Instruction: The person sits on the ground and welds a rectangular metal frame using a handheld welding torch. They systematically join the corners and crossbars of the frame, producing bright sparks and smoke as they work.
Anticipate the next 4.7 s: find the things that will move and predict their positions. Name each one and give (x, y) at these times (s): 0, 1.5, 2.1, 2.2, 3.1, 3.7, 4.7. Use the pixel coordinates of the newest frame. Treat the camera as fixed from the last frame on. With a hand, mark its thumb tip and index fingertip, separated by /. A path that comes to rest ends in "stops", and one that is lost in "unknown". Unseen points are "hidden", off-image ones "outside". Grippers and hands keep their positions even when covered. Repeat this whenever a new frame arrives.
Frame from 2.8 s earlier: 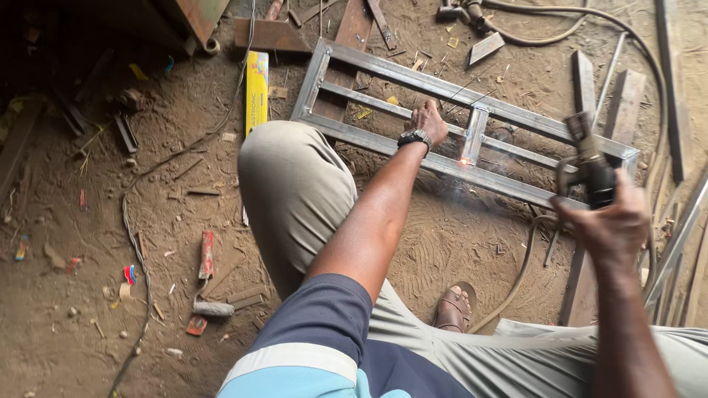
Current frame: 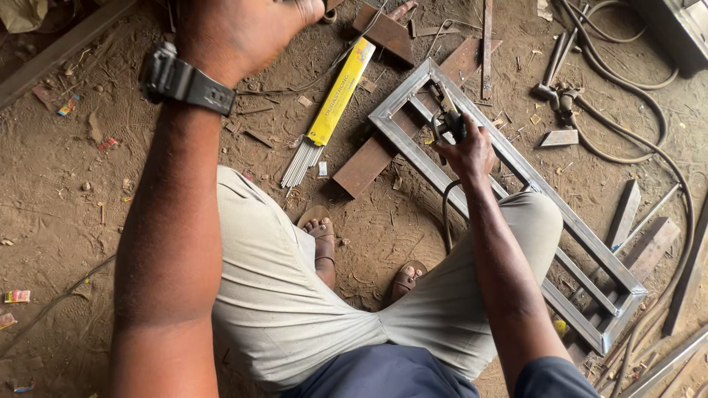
thin spare welding rods: hidden (382, 57) (383, 59) (383, 59) (384, 60) (382, 60) (398, 55)
left hand: (317, 9)/(292, 6) (369, 92)/(356, 64) (370, 94)/(360, 60) (371, 94)/(360, 58) (368, 96)/(355, 66) (368, 97)/(350, 70) (359, 80)/(338, 41)
right hand: (437, 149)/(465, 115) (429, 150)/(451, 117) (429, 153)/(456, 116) (428, 153)/(456, 116) (428, 153)/(455, 117) (426, 153)/(454, 117) (430, 158)/(455, 129)

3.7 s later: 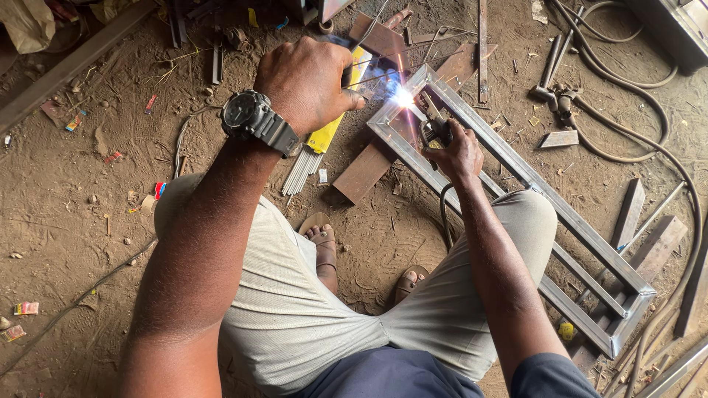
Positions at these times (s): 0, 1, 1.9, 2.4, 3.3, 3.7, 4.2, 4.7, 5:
welding electrode holder: (436, 124) (440, 134) (409, 145) stops
thin spare welding rods: (376, 66) (391, 62) (395, 60) (393, 62) stops
left hand: (362, 103)/(345, 77) (354, 87)/(332, 49) (369, 95)/(341, 81) (360, 90)/(343, 76) (352, 93)/(338, 77) (362, 97)/(339, 81) (364, 99)/(339, 82) stops
right hand: (424, 157)/(451, 121) (428, 161)/(452, 132) (406, 181)/(421, 139) stops

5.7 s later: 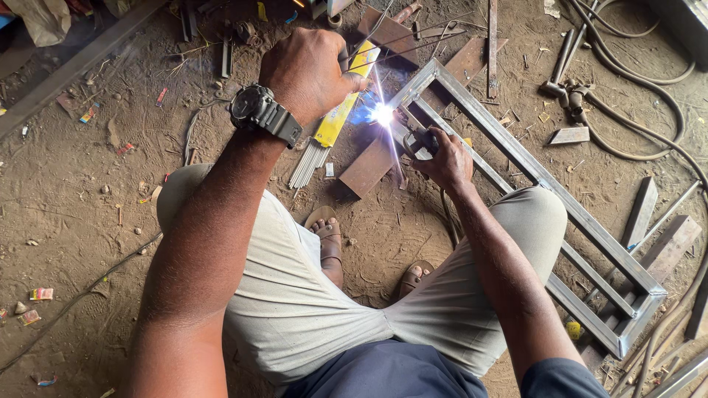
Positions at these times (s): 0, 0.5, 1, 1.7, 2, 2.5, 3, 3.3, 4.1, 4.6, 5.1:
welding electrode holder: (420, 136) (421, 135) (421, 135) (423, 135) (424, 136) (445, 114) (493, 83) (483, 75) (462, 76) stops
thin spare welding rods: (394, 48) (393, 47) (393, 48) (393, 47) (392, 47) (388, 50) (348, 14) outside outside outside (370, 1)
left hand: (365, 82)/(339, 72) (363, 84)/(337, 72) (363, 84)/(336, 73) (362, 84)/(336, 74) (360, 83)/(335, 74) (358, 79)/(327, 67) (323, 39)/(298, 20) (336, 21)/(304, 17) (351, 36)/(314, 10) (362, 45)/(326, 16) (364, 46)/(328, 19)
right hand: (412, 167)/(431, 129) (412, 166)/(432, 129) (412, 166)/(432, 129) (413, 165)/(434, 129) (413, 164)/(434, 128) (431, 142)/(463, 118) (478, 105)/(507, 88) (466, 97)/(496, 75) (448, 103)/(472, 74) (445, 101)/(471, 72) (444, 97)/(466, 72)

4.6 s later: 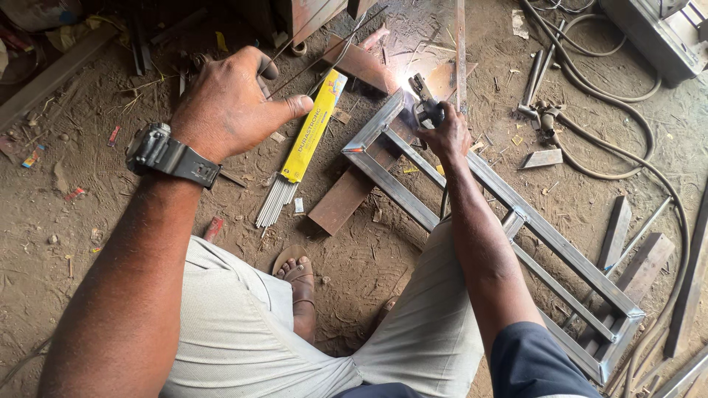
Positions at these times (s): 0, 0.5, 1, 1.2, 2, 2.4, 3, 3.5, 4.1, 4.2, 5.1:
thin spare welding rods: (313, 57) (313, 60) (314, 59) (316, 60) (316, 61) (316, 61) (317, 61) (319, 62) (320, 62) (320, 62) (325, 68)
left hand: (306, 107)/(268, 73) (308, 109)/(269, 76) (306, 108)/(268, 77) (307, 108)/(269, 78) (308, 109)/(270, 78) (308, 108)/(270, 76) (308, 110)/(270, 78) (311, 112)/(272, 79) (312, 112)/(273, 78) (312, 111)/(272, 79) (316, 115)/(279, 81)

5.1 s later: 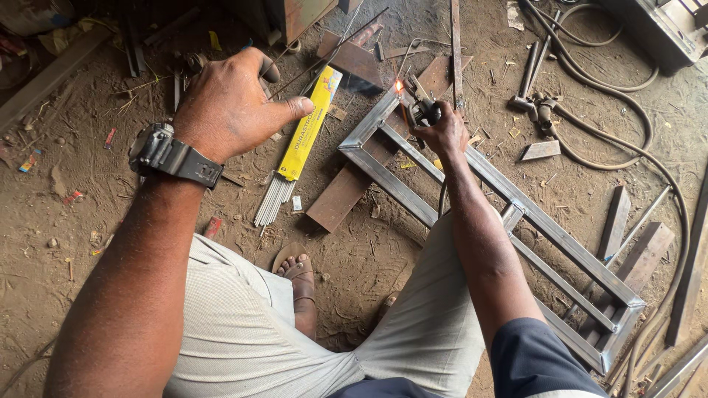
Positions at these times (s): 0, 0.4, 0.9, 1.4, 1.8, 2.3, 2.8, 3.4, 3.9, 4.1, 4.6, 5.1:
left hand: (308, 108)/(270, 75) (307, 108)/(270, 77) (309, 108)/(269, 75) (306, 107)/(268, 78) (306, 107)/(267, 74) (307, 107)/(269, 81) (302, 104)/(269, 86) stops

